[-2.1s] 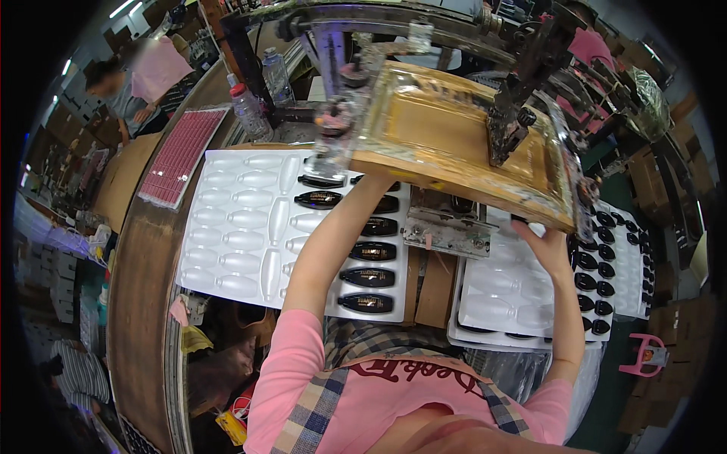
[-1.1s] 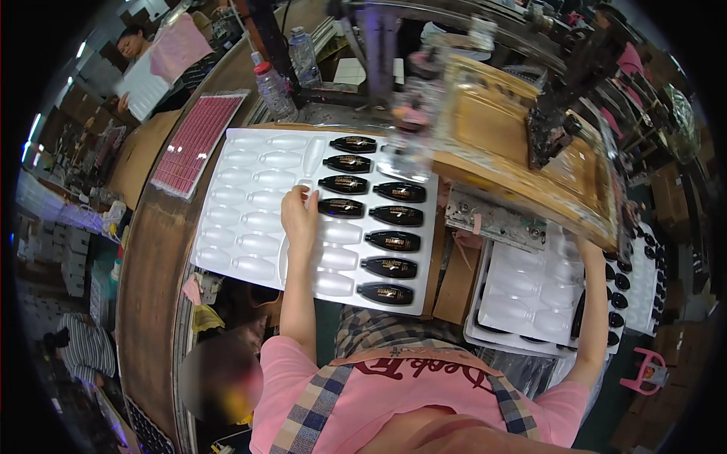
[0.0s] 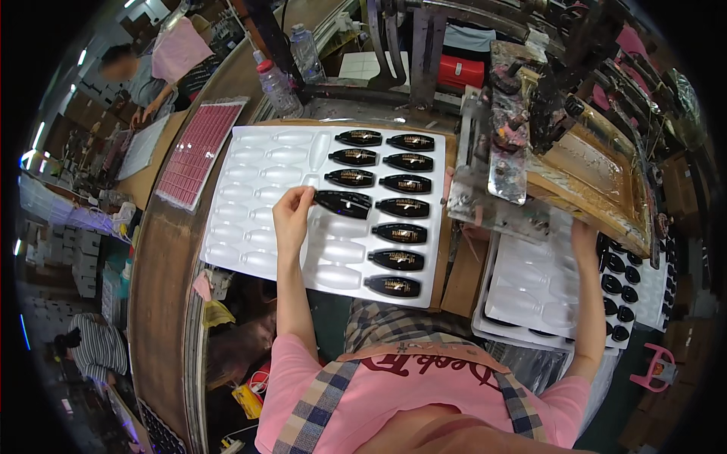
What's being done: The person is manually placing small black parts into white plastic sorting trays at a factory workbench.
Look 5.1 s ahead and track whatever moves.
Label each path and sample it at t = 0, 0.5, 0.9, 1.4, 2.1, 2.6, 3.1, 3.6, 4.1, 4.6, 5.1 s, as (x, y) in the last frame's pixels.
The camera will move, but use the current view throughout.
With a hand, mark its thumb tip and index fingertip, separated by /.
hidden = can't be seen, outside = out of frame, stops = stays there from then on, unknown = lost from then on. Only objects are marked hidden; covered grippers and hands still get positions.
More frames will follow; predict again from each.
black oval plastic part: (342, 203) (339, 226) (351, 226) stops
black oval plastic part: hidden hidden hidden (408, 157) (336, 250) (347, 253) stops
black oval plastic part: hidden hidden (562, 217) hidden hidden hidden hidden hidden (333, 274) (336, 275) (340, 277)
left hand: (311, 189)/(314, 190) (317, 210)/(308, 220) (432, 161)/(424, 149) (385, 129)/(387, 128) (309, 234)/(307, 249) (303, 222)/(296, 239) (449, 144)/(454, 131) (387, 122)/(386, 110) (300, 266)/(295, 259) (299, 268)/(290, 257) (451, 147)/(451, 139)
right hand: (567, 210)/(572, 196) (585, 186)/(591, 174) (559, 221)/(570, 198) (492, 201)/(504, 178) (594, 232)/(595, 223) (602, 191)/(612, 185) (595, 218)/(599, 204) (495, 198)/(507, 173) (564, 230)/(575, 210) (609, 246)/(617, 236) (606, 228)/(610, 209)

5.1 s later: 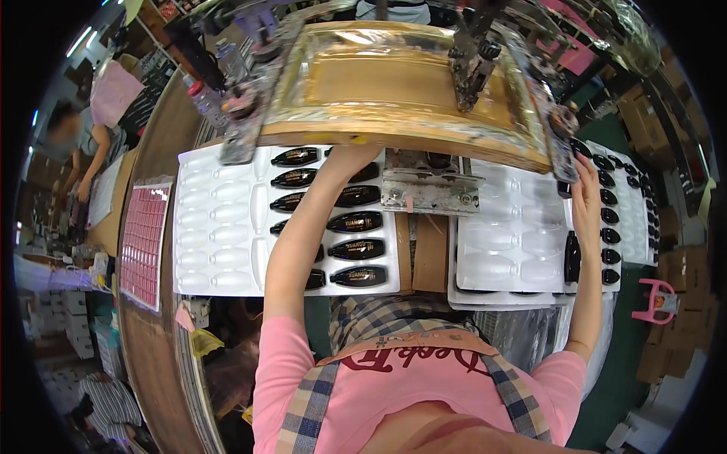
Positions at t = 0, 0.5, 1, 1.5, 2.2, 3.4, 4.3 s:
black oval plastic part: hidden hidden (251, 146) (261, 165) (261, 156) stops
black oval plastic part: (566, 185) hidden hidden hidden hidden (255, 198) (258, 206)
black oval plastic part: (571, 257) (572, 257) (572, 257) (573, 258) (485, 162) hidden hidden
left hand: (389, 125)/(388, 116) (313, 90)/(319, 81) (238, 154)/(236, 149) (261, 176)/(251, 166) (394, 94)/(396, 87) (239, 214)/(242, 228) (393, 114)/(397, 101)
right hand: (572, 176)/(573, 156) (444, 170)/(452, 149) (543, 199)/(553, 174) (573, 257)/(585, 234) (474, 175)/(487, 139) (568, 219)/(579, 193) (589, 274)/(595, 264)

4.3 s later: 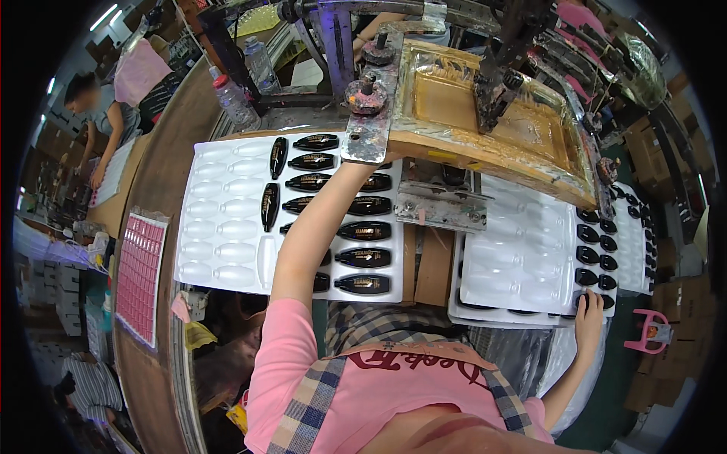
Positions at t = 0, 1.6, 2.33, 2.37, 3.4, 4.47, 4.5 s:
black oval plastic part: (585, 300) hidden hidden hidden (254, 148) hidden hidden
black oval plastic part: hidden (607, 236) (553, 210) (543, 204) hidden (268, 143) (260, 147)
left hand: (410, 130)/(415, 119) (262, 289)/(247, 285) (421, 121)/(420, 109) (420, 115)/(420, 105) (233, 146)/(231, 148) (255, 125)/(258, 124) (242, 134)/(245, 133)
right hand: (584, 296)/(591, 287) (601, 236)/(609, 224) (548, 220)/(558, 197) (537, 214)/(547, 189) (580, 257)/(599, 252) (490, 197)/(498, 173) (515, 196)/(522, 176)

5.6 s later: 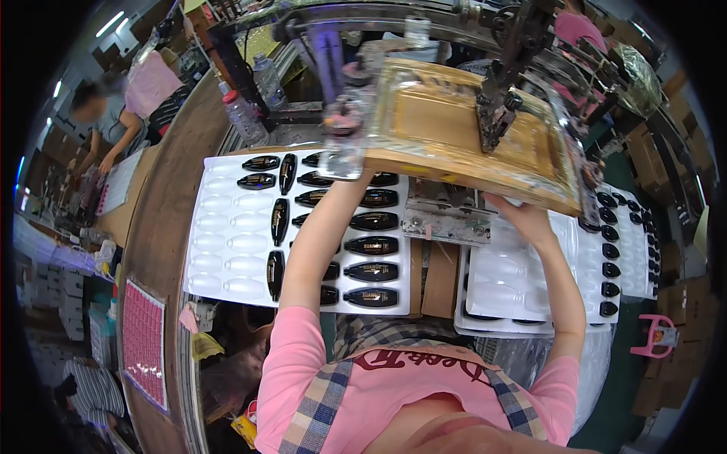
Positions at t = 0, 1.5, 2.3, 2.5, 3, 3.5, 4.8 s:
left hand: (427, 123)/(429, 118) (407, 119)/(409, 114) (232, 208)/(231, 222) (233, 207)/(229, 226) (234, 208)/(226, 229) (371, 159)/(372, 146) (226, 237)/(224, 233)
right hand: (489, 202)/(496, 179) (474, 202)/(484, 178) (582, 209)/(588, 197) (584, 201)/(592, 195) (598, 226)/(603, 212) (554, 220)/(557, 204) (587, 198)/(595, 192)

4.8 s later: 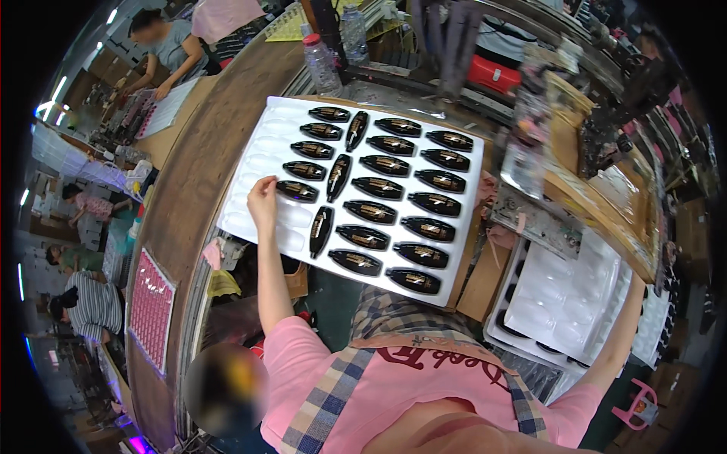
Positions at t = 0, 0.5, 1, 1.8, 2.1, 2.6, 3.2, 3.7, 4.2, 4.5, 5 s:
black oval plastic part: hidden hidden hidden hidden hidden (652, 320) (652, 320) (652, 320) (652, 320) (640, 319) (588, 291)
small white molded tray: (562, 295) (562, 295) (562, 295) (572, 298) (561, 292) (552, 280) (575, 289) (570, 285) (562, 292) (562, 290) (551, 294)
left hand: (272, 182)/(271, 177) (435, 137)/(436, 126) (504, 106)/(509, 100) (259, 200)/(262, 209) (264, 194)/(254, 192) (478, 293)/(487, 285) (519, 330)/(540, 318) (505, 326)/(539, 329) (484, 342)/(515, 325) (486, 342)/(514, 323) (485, 340)/(511, 321)
right hand: (633, 244)/(641, 241) (633, 230)/(637, 225) (553, 215)/(561, 199) (621, 274)/(631, 261) (581, 283)/(594, 270) (576, 282)/(591, 271) (644, 304)/(648, 313) (648, 322)/(652, 314) (637, 325)/(641, 323) (625, 311)/(638, 312) (565, 292)/(588, 278)

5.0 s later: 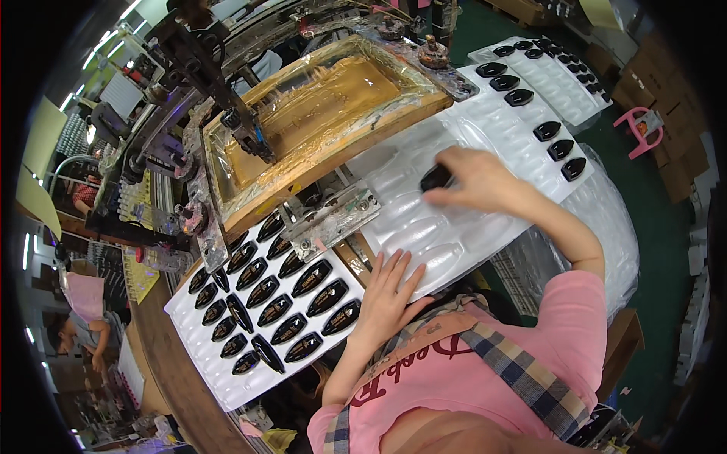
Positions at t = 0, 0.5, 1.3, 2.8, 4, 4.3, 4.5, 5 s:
black oval plastic part: (437, 177) (401, 203) stops
black oval plastic part: (574, 168) (574, 168) (574, 169) (417, 227) stops
black oval plastic part: (560, 149) (560, 149) (560, 149) (558, 124) hidden hidden hidden hidden
black oval plastic part: (546, 131) (546, 131) (546, 131) (546, 131) (545, 128) (545, 127) (544, 118) (352, 163)
left hand: (428, 299)/(424, 266) (417, 295)/(414, 276) (301, 234)/(293, 219) (232, 383)/(245, 390) (274, 291)/(272, 292) (257, 264)/(254, 267) (237, 245)/(235, 238) (242, 164)/(243, 153)
right hand: (436, 194)/(445, 157) (460, 174)/(461, 141) (571, 161)/(579, 154) (554, 127)/(562, 123) (504, 118)/(522, 96) (541, 122)/(553, 116) (542, 113)/(546, 106) (361, 172)/(354, 139)

